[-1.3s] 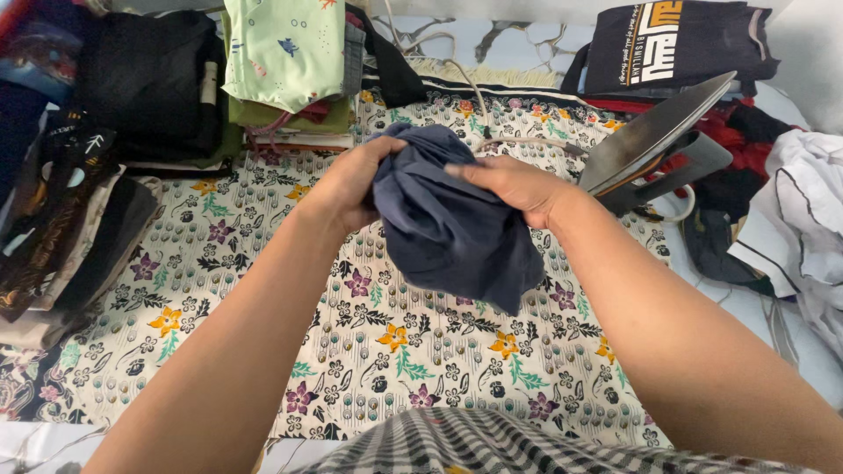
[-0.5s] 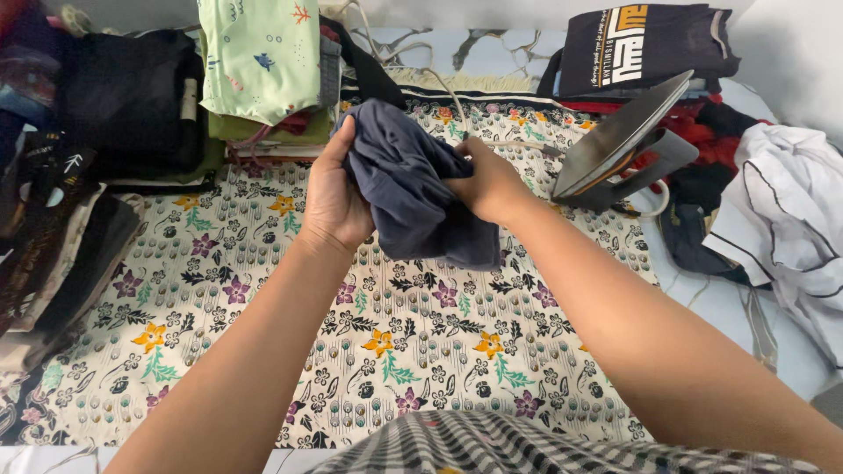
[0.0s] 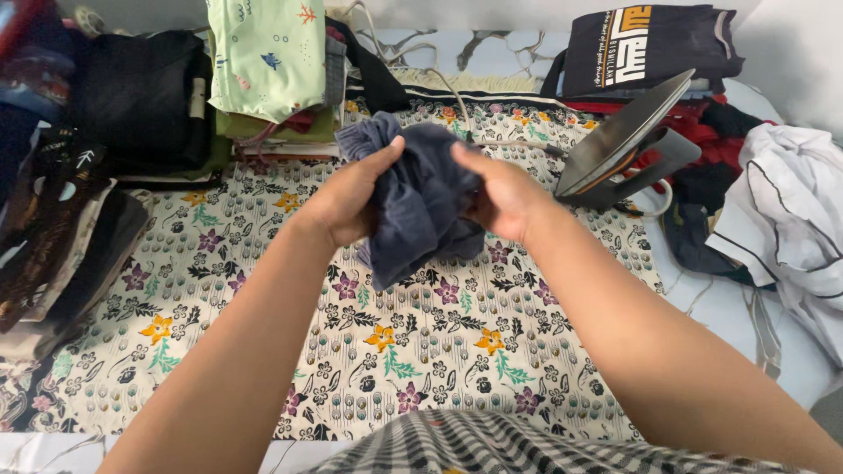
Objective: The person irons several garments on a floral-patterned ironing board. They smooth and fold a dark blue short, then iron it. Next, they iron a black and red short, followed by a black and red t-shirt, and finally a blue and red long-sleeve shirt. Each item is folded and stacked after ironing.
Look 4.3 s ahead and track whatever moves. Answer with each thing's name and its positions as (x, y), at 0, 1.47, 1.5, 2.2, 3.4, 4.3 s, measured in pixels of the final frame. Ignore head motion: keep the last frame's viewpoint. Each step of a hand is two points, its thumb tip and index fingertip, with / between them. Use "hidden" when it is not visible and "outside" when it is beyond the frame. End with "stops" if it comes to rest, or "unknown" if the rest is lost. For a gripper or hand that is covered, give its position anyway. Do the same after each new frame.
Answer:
dark blue shorts: (415, 200) (391, 250) (392, 241) (435, 243) (437, 224) (390, 262)
left hand: (397, 141)/(426, 154) (315, 188)/(324, 194) (312, 176)/(321, 179) (344, 226)/(335, 248) (339, 236)/(321, 220) (298, 210)/(289, 208)
right hand: (462, 148)/(446, 155) (450, 215)/(451, 203) (456, 207)/(455, 195) (529, 211)/(528, 213) (540, 190)/(544, 196) (528, 236)/(525, 239)

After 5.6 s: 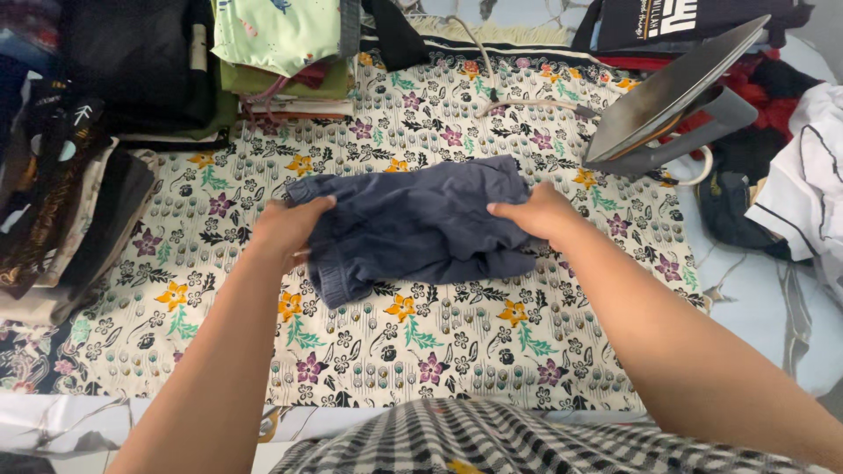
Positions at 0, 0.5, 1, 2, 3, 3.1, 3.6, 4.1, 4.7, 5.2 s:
dark blue shorts: (411, 226) (415, 104) (427, 173) (435, 199) (440, 192) (439, 192) (438, 191) (446, 194) (448, 194) (431, 199)
left hand: (335, 207)/(327, 214) (291, 159)/(292, 125) (351, 197)/(330, 189) (334, 169)/(331, 188) (342, 190)/(318, 144) (346, 185)/(317, 140) (409, 191)/(388, 145) (423, 223)/(397, 165) (445, 205)/(430, 162) (361, 189)/(351, 158)
right hand: (499, 210)/(544, 193) (561, 128)/(556, 102) (517, 200)/(523, 190) (546, 168)/(528, 184) (540, 147)/(552, 146) (545, 165)/(563, 167) (535, 167)/(536, 157) (530, 132)/(538, 129) (505, 193)/(534, 157) (676, 119)/(678, 115)

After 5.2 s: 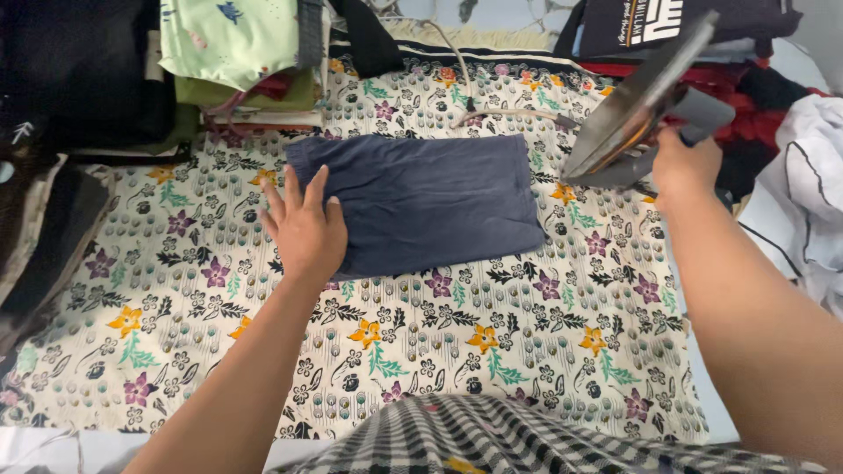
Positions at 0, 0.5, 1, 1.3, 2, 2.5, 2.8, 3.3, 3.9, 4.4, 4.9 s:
dark blue shorts: (419, 204) (419, 204) (419, 204) (419, 204) (419, 204) (419, 204) (419, 204) (419, 204) (419, 204) (415, 199) (418, 182)
gray and orange clothes iron: (645, 112) (406, 211) (422, 238) (460, 203) (488, 212) (525, 185) (536, 212) (567, 193) (623, 179) (632, 185) (632, 185)
left hand: (335, 201)/(324, 169) (324, 225)/(313, 189) (312, 227)/(302, 190) (331, 226)/(319, 188) (401, 221)/(381, 179) (406, 221)/(389, 176) (402, 224)/(384, 179) (397, 228)/(382, 182) (355, 173)/(337, 126) (340, 150)/(329, 141) (316, 246)/(319, 233)
right hand: (662, 122)/(664, 118) (414, 192)/(426, 182) (437, 209)/(456, 202) (479, 171)/(493, 163) (507, 184)/(519, 181) (543, 159)/(550, 164) (556, 188)/(565, 187) (579, 164)/(587, 165) (560, 151)/(612, 98) (502, 148)/(506, 143) (531, 211)/(521, 212)

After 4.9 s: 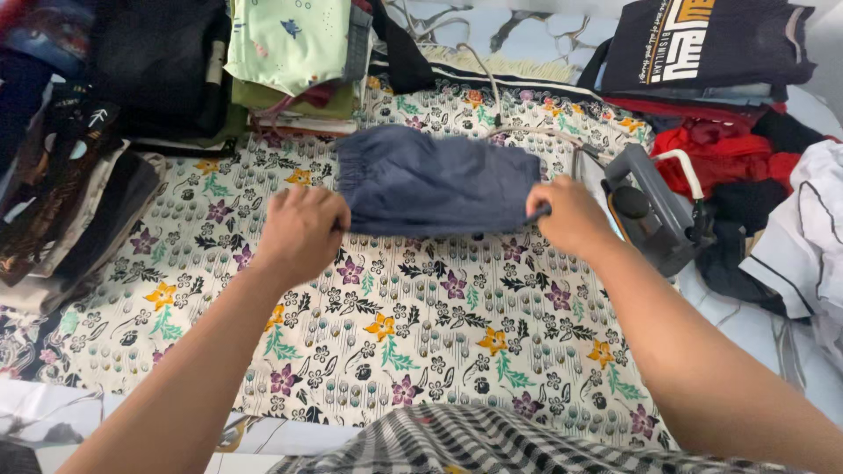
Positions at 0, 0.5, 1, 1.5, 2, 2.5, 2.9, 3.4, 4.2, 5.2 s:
dark blue shorts: (439, 184) (431, 198) (441, 196) (444, 201) (431, 197) (439, 194) (432, 199) (441, 203) (436, 204) (394, 192)
gray and orange clothes iron: (639, 211) (614, 203) (503, 218) (529, 174) (461, 186) (451, 210) (470, 198) (532, 196) (612, 210) (612, 210)
left hand: (340, 236)/(345, 223) (404, 214)/(390, 174) (353, 169)/(337, 185) (350, 170)/(330, 176) (339, 201)/(321, 205) (349, 195)/(335, 204) (344, 197)/(329, 206) (338, 200)/(325, 209) (339, 201)/(325, 211) (353, 197)/(338, 195)
right hand: (543, 219)/(533, 219) (614, 178)/(639, 158) (502, 201)/(516, 198) (537, 146)/(550, 144) (463, 166)/(472, 160) (452, 193)/(468, 186) (474, 172)/(487, 171) (543, 169)/(552, 167) (528, 237)/(564, 230) (388, 246)/(414, 184)

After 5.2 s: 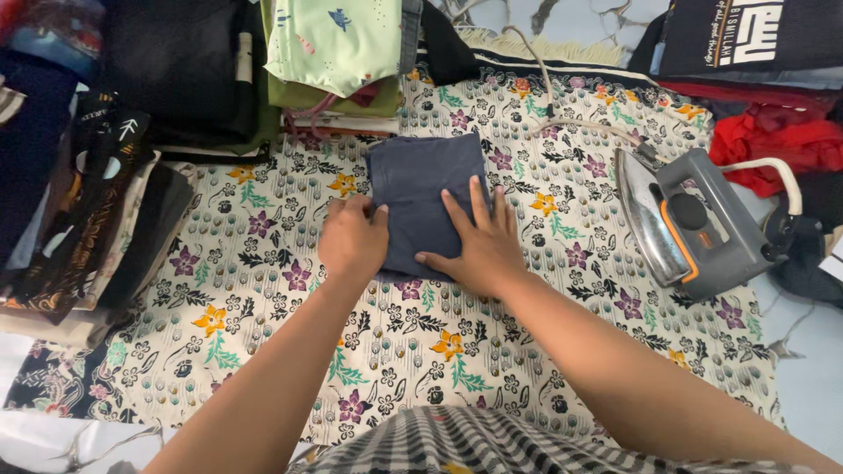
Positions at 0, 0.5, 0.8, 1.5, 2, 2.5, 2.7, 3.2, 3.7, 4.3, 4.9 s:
dark blue shorts: (428, 205) (466, 197) (506, 229) (503, 234) (503, 234) (503, 234) (503, 234) (503, 234) (514, 228) (349, 156) (133, 23)
gray and orange clothes iron: (692, 221) (692, 221) (668, 215) (535, 250) (517, 199) (522, 222) (529, 194) (564, 223) (661, 224) (684, 235) (684, 235)
left hand: (381, 209)/(363, 206) (434, 183)/(408, 195) (474, 239)/(450, 259) (417, 237)/(430, 255) (409, 219)/(400, 216) (470, 230)/(457, 188) (469, 232)/(452, 191) (462, 235)/(445, 195) (478, 228)/(431, 221) (315, 92)/(306, 77) (67, 7)/(65, 18)
right hand: (421, 261)/(445, 192) (500, 202)/(508, 175) (651, 177)/(677, 148) (518, 211)/(539, 194) (508, 166)/(520, 158) (529, 197)/(547, 191) (542, 161)/(552, 156) (578, 192)/(590, 182) (681, 190)/(695, 165) (396, 153)/(369, 183) (226, 57)/outside

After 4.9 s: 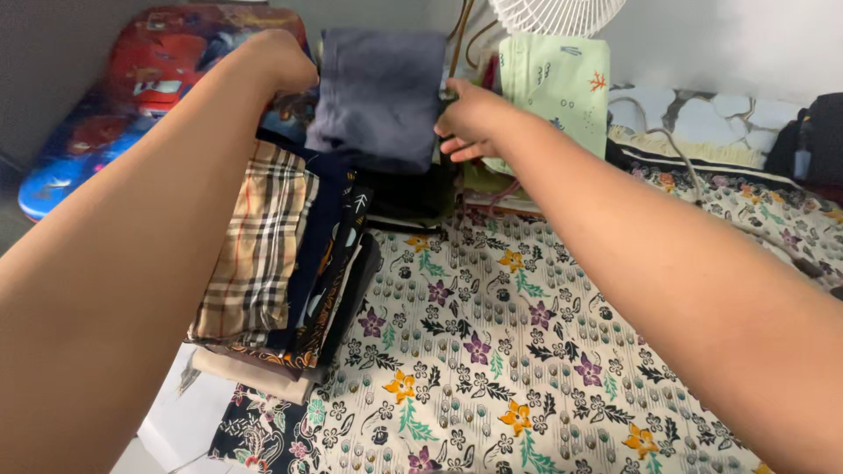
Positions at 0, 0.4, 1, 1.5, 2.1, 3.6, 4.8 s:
left hand: (319, 79)/(304, 86) (408, 196)/(384, 169) (701, 330)/(634, 335) outside outside outside (835, 57)/outside
right hand: (441, 130)/(450, 84) (465, 169)/(447, 159) (803, 250)/(823, 226) outside outside outside outside

